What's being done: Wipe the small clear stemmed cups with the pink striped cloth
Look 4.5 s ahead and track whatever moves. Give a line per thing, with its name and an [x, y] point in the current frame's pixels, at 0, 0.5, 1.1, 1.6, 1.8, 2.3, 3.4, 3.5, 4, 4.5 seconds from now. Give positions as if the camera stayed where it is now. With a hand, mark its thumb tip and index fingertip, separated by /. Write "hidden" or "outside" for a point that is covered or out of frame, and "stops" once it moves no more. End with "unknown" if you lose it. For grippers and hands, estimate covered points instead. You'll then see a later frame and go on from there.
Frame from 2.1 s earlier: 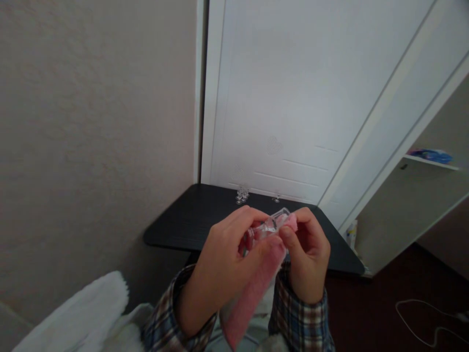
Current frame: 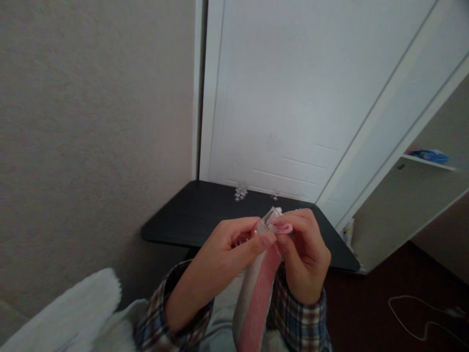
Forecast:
small clear stemmed cup: [265, 224] [265, 223] [242, 201] [237, 196] [220, 189] [246, 153] [251, 153] [250, 153] stops
pink and white striped cloth: [257, 288] [263, 287] [229, 293] [220, 299] [214, 293] [264, 161] [253, 150] [253, 149] [253, 154] [253, 157]
left hand: [278, 232]/[262, 253] [269, 231]/[267, 230] [245, 203]/[236, 228] [237, 200]/[233, 221] [223, 193]/[221, 208] [248, 152]/[243, 165] [251, 153]/[250, 155] stops
right hand: [278, 230]/[273, 227] [284, 229]/[278, 230] [232, 245]/[232, 232] [219, 280]/[221, 271] [213, 273]/[214, 265] [266, 159]/[268, 162] [263, 148]/[261, 149] [264, 148]/[260, 150] [256, 154]/[257, 152] [255, 155]/[255, 157]

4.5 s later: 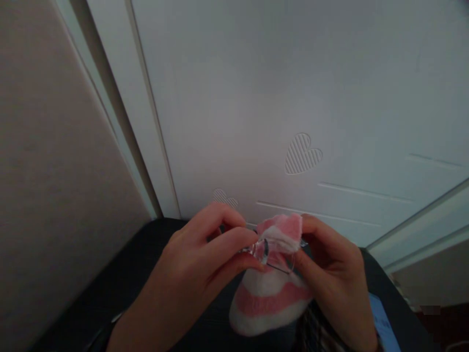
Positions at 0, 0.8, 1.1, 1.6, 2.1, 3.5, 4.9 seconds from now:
small clear stemmed cup: [264, 251] [266, 255] [270, 243] [267, 242] [255, 226] [251, 232] [262, 228]
pink and white striped cloth: [271, 281] [274, 270] [282, 276] [278, 272] [288, 284] [253, 273] [257, 285]
left hand: [260, 251]/[256, 250] [266, 262]/[258, 264] [270, 255]/[263, 234] [252, 245]/[259, 247] [244, 230]/[248, 238] [253, 241]/[252, 252] [242, 234]/[240, 218]
right hand: [275, 241]/[275, 249] [281, 243]/[283, 246] [284, 232]/[284, 242] [289, 236]/[288, 238] [294, 232]/[290, 221] [270, 239]/[271, 239] [284, 237]/[284, 244]

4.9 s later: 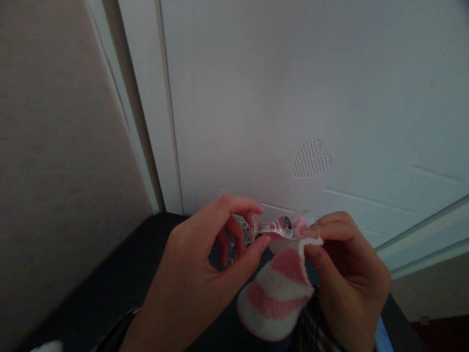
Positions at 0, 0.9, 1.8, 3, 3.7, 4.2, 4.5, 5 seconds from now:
small clear stemmed cup: [283, 228] [279, 229] [279, 227] [275, 226] [276, 226] [274, 232] [274, 239] [276, 239]
pink and white striped cloth: [279, 286] [275, 281] [276, 281] [280, 287] [267, 283] [276, 287] [271, 284] [277, 292]
left hand: [261, 233]/[261, 217] [259, 233]/[260, 229] [260, 229]/[265, 229] [250, 223]/[266, 229] [264, 233]/[275, 239] [262, 234]/[261, 237] [255, 234]/[260, 239] [259, 224]/[268, 232]
right hand: [302, 239]/[306, 245] [300, 243]/[301, 249] [301, 241]/[300, 246] [308, 240]/[308, 242] [308, 238]/[302, 238] [305, 237]/[304, 238] [312, 236]/[309, 235] [319, 242]/[313, 242]

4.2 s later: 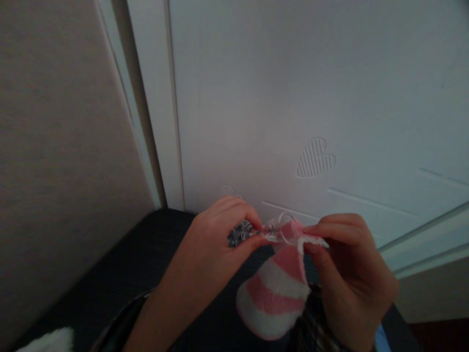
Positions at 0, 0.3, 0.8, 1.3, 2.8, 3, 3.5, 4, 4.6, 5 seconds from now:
small clear stemmed cup: [276, 231] [276, 238] [278, 237] [269, 239] [263, 224] [265, 228] [266, 225] stops
pink and white striped cloth: [277, 285] [273, 281] [279, 289] [266, 297] [266, 292] [269, 297] [266, 301] [259, 305] [264, 294] [273, 302]
left hand: [264, 232]/[263, 235] [257, 232]/[262, 237] [261, 222]/[270, 230] [260, 227]/[274, 228] [292, 236]/[283, 231] [291, 240]/[281, 232] [294, 237]/[285, 231] [291, 231]/[284, 231] [285, 225]/[279, 218] [294, 230]/[284, 223]
right hand: [307, 236]/[306, 237] [314, 235]/[311, 235] [322, 241]/[316, 242] [307, 250]/[300, 248] [299, 242]/[300, 245] [304, 245]/[305, 245] [298, 245]/[301, 248] [297, 259]/[296, 263] [306, 248]/[310, 244] [300, 247]/[301, 241]

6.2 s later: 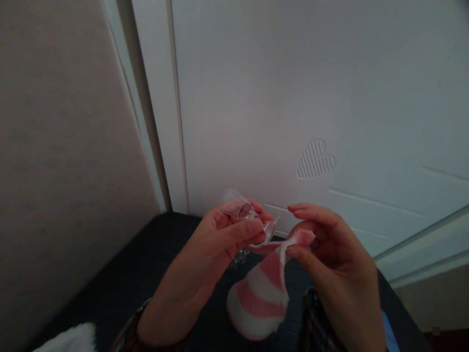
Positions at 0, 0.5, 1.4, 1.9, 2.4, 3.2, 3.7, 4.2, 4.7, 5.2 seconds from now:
small clear stemmed cup: [248, 213] [242, 210] [244, 211] [248, 215] [252, 216] [259, 224] [259, 224] [254, 217] [253, 217] [258, 219]
pink and white striped cloth: [261, 290] [270, 270] [280, 270] [272, 271] [261, 277] [266, 285] [273, 280] [275, 270] [268, 274] [264, 273]
left hand: [273, 220]/[266, 215] [266, 214]/[260, 211] [266, 216]/[261, 211] [274, 222]/[270, 220] [278, 224]/[271, 220] [285, 236]/[279, 231] [285, 234]/[276, 228] [280, 224]/[272, 221] [280, 225]/[274, 224] [282, 229]/[274, 222]
right hand: [287, 240]/[293, 221] [311, 219]/[295, 212] [298, 231]/[288, 212] [285, 241]/[299, 242] [287, 242]/[290, 246] [282, 243]/[300, 230] [285, 243]/[295, 252] [292, 236]/[309, 226] [296, 236]/[297, 230] [290, 242]/[309, 243]

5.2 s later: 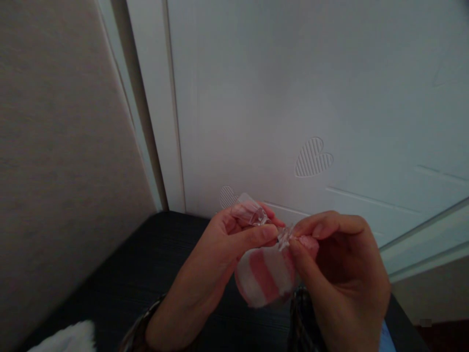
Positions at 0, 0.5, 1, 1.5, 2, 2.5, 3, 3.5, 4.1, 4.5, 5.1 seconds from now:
small clear stemmed cup: [261, 217] [261, 220] [256, 209] [280, 231] [276, 229] [275, 230] [264, 217] [263, 214] [268, 228] [267, 227] [273, 217]
pink and white striped cloth: [268, 272] [270, 272] [268, 281] [280, 268] [281, 262] [268, 278] [258, 268] [261, 258] [272, 271] [271, 274] [275, 270]
left hand: [286, 227]/[277, 220] [288, 233]/[278, 226] [277, 216]/[278, 200] [286, 242]/[300, 216] [269, 234]/[291, 201] [266, 230]/[297, 209] [258, 220]/[282, 204] [258, 220]/[278, 204] [270, 233]/[273, 221] [276, 232]/[274, 221] [267, 225]/[275, 215]
right hand: [293, 240]/[314, 241] [295, 237]/[316, 249] [295, 239]/[319, 248] [308, 233]/[329, 243] [314, 232]/[331, 227] [300, 235]/[298, 238] [293, 234]/[282, 222] [295, 235]/[287, 214] [287, 236]/[285, 236] [293, 232]/[286, 233] [294, 230]/[289, 225]

